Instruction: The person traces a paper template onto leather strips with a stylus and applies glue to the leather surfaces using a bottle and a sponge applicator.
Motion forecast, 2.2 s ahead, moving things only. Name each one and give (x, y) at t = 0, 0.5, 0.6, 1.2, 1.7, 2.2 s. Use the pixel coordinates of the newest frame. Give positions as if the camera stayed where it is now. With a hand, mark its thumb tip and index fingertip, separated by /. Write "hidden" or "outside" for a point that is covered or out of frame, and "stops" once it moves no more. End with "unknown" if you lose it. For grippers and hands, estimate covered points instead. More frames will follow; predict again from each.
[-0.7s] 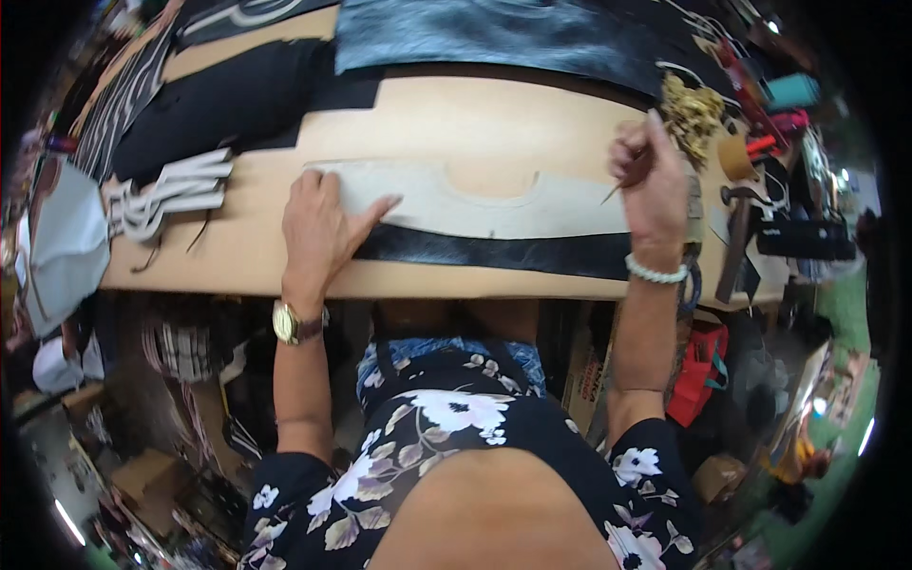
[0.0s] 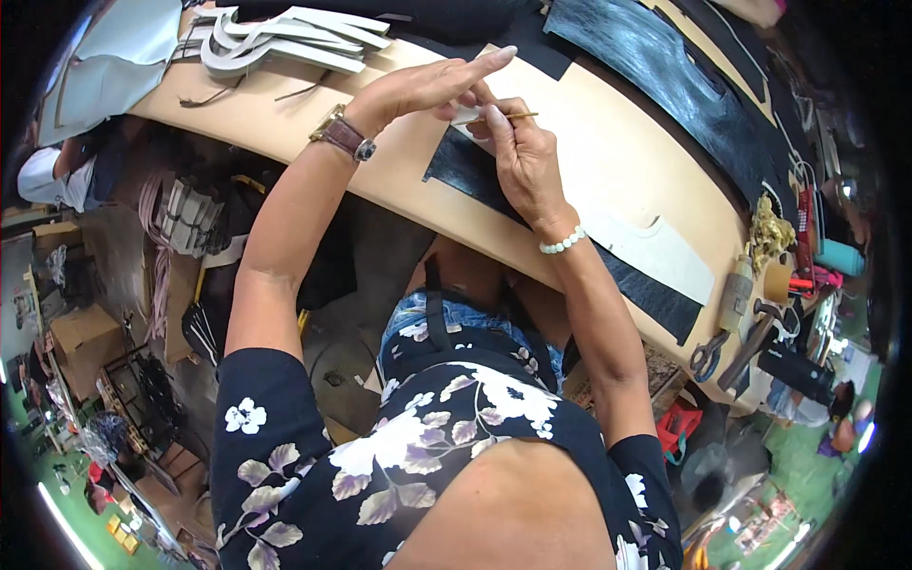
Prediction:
thin brass-colored stylus: (502, 118) (484, 114) (483, 114) (526, 140) (621, 228) (656, 256)
left hand: (509, 58)/(488, 108) (514, 60)/(489, 109) (512, 58)/(492, 112) (499, 95)/(494, 95) (542, 170)/(499, 100) (609, 219)/(616, 203)
right hand: (489, 113)/(479, 113) (470, 113)/(467, 97) (469, 113)/(466, 103) (510, 137)/(518, 141) (608, 220)/(612, 224) (647, 250)/(647, 254)

